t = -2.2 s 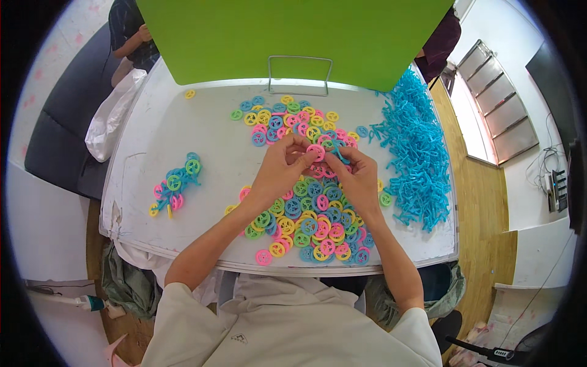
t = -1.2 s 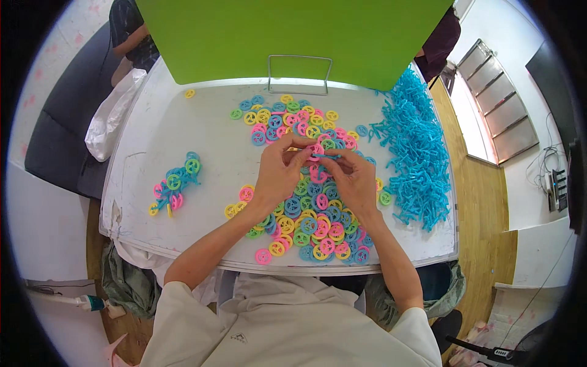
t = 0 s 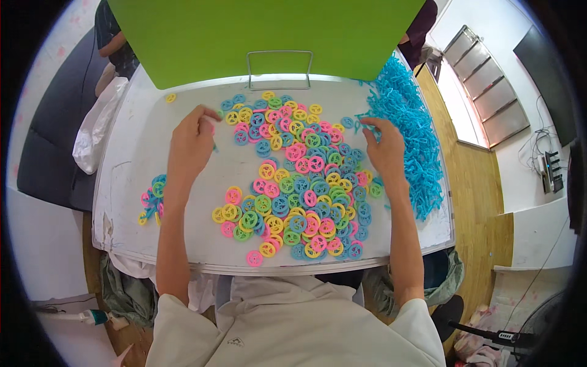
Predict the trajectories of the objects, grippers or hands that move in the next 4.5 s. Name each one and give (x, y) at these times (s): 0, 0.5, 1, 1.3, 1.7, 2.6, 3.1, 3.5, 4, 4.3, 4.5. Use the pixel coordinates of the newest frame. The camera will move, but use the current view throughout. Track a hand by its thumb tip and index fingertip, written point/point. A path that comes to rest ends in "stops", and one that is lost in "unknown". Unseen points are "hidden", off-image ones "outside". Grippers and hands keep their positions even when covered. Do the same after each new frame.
blue plastic toy frame: (214, 143) (202, 170) (193, 194) stops
pink plastic wheel: (212, 130) (179, 195) stops
blue plastic toy frame: hidden (386, 129) (345, 131) (342, 134) (323, 147) (323, 150) (327, 151) (324, 146) (337, 137) (340, 135) (334, 143)
pink plastic wheel: hidden hidden hidden hidden (300, 148) (304, 149) (310, 149) (302, 149) (330, 155) hidden hidden
pink plastic wheel: hidden hidden hidden hidden hidden hidden hidden hidden hidden (302, 160) (298, 148)
left hand: (204, 125)/(215, 124) (234, 153)/(240, 144) (294, 162)/(293, 151) (283, 152)/(286, 145) (298, 145)/(305, 142) (294, 145)/(301, 138) (296, 149)/(306, 142) (293, 145)/(299, 138) (305, 154)/(305, 141) (308, 161)/(304, 149) (301, 147)/(298, 140)
right hand: (368, 131)/(366, 119) (382, 132)/(383, 122) (343, 139)/(340, 121) (329, 145)/(327, 133) (318, 156)/(317, 144) (316, 162)/(316, 155) (320, 150)/(317, 153) (315, 149)/(315, 150) (343, 133)/(335, 121) (337, 141)/(334, 130) (326, 149)/(326, 142)

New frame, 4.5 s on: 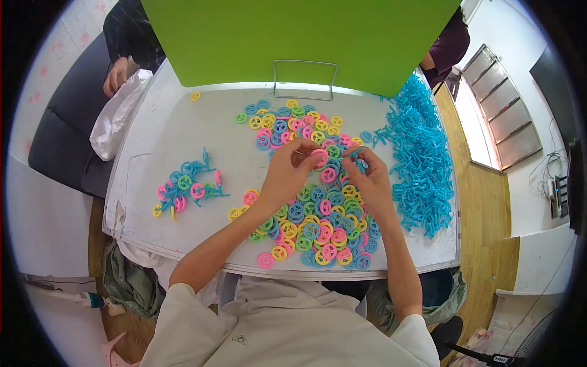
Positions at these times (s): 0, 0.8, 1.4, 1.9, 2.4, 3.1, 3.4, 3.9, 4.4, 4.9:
blue plastic toy frame: (354, 156) (344, 161) (343, 163) (341, 163) (341, 167) (336, 167) (336, 170) (275, 147) hidden hidden
pink plastic wheel: (319, 158) (323, 164) (325, 162) (327, 162) (326, 165) (322, 166) (321, 165) (278, 129) hidden hidden
left hand: (322, 156)/(320, 149) (324, 160)/(323, 158) (324, 160)/(323, 155) (323, 160)/(326, 154) (320, 159)/(325, 157) (317, 161)/(323, 157) (319, 158)/(323, 156) (271, 119)/(277, 119) (193, 159)/(199, 157) (285, 177)/(284, 166)
right hand: (346, 161)/(346, 154) (336, 169)/(334, 160) (336, 172)/(338, 156) (339, 165)/(340, 161) (335, 170)/(338, 165) (330, 169)/(332, 168) (331, 171)/(334, 164) (386, 151)/(385, 144) (380, 140)/(380, 130) (385, 145)/(385, 134)

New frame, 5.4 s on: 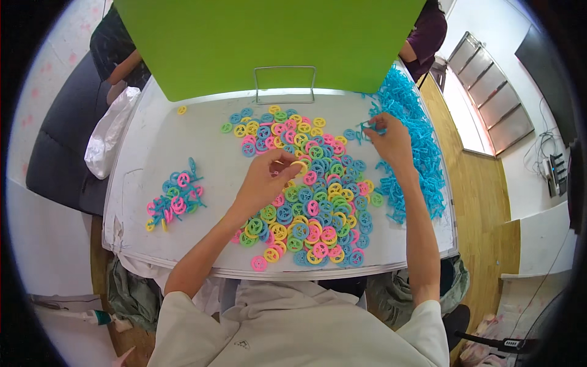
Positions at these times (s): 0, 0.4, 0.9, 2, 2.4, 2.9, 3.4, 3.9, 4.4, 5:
blue plastic toy frame: (365, 129) (316, 154) (318, 161) (313, 166) (310, 166) (309, 167) (306, 167) (307, 173) stops
left hand: (298, 167)/(295, 164) (298, 161)/(300, 158) (298, 159)/(301, 157) (293, 166)/(289, 166) (291, 164)/(289, 159) (288, 160)/(295, 152) (289, 162)/(293, 153) (290, 161)/(297, 158) (290, 163)/(294, 156) (289, 163)/(291, 154)
right hand: (366, 135)/(372, 125) (316, 161)/(321, 156) (309, 169)/(309, 156) (304, 174)/(307, 160) (304, 173)/(307, 157) (307, 172)/(308, 164) (301, 169)/(303, 167) (307, 175)/(308, 170) (304, 171)/(304, 170) (303, 169)/(306, 164)

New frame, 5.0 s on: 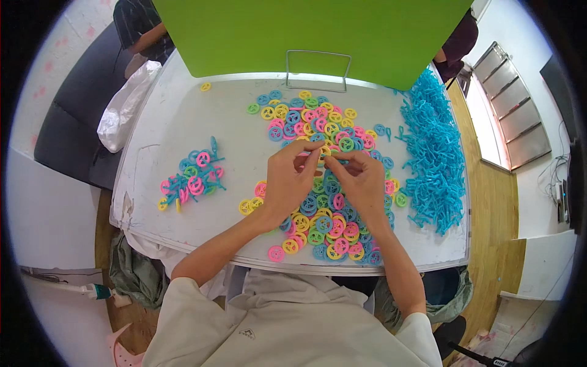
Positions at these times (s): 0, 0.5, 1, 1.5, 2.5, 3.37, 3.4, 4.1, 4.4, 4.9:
blue plastic toy frame: (339, 162) (341, 157) (346, 152) (329, 173) (337, 160) (341, 156) (343, 157) (248, 151) (208, 150) (208, 150)
yellow plastic wheel: hidden hidden (315, 150) (320, 160) (318, 158) (321, 157) (323, 157) (240, 161) (205, 164) (205, 164)
left hand: (319, 152)/(322, 143) (319, 166)/(324, 155) (315, 152)/(313, 146) (319, 160)/(319, 156) (314, 154)/(315, 155) (315, 152)/(320, 150) (317, 151)/(322, 150) (206, 137)/(210, 131) (278, 151)/(286, 137) (291, 153)/(291, 145)
right hand: (333, 160)/(335, 155) (345, 165)/(344, 141) (347, 160)/(348, 152) (335, 171)/(338, 166) (336, 166)/(339, 164) (338, 159)/(341, 163) (337, 160)/(340, 162) (407, 147)/(404, 133) (412, 139)/(411, 128) (428, 139)/(419, 128)

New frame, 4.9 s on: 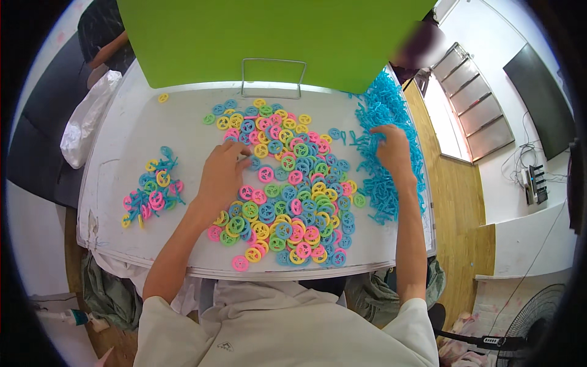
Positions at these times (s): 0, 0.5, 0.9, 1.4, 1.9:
blue plastic wheel: hidden (248, 151) (250, 153) (251, 150) (271, 163)
blue plastic toy frame: hidden hidden (367, 129) (369, 113) (296, 156)
left hand: (246, 162)/(246, 154) (248, 150)/(250, 143) (250, 152)/(253, 145) (250, 146)/(257, 142) (275, 163)/(275, 158)
right hand: (383, 139)/(375, 129) (367, 139)/(363, 130) (366, 133)/(362, 124) (373, 111)/(372, 105) (292, 162)/(291, 154)

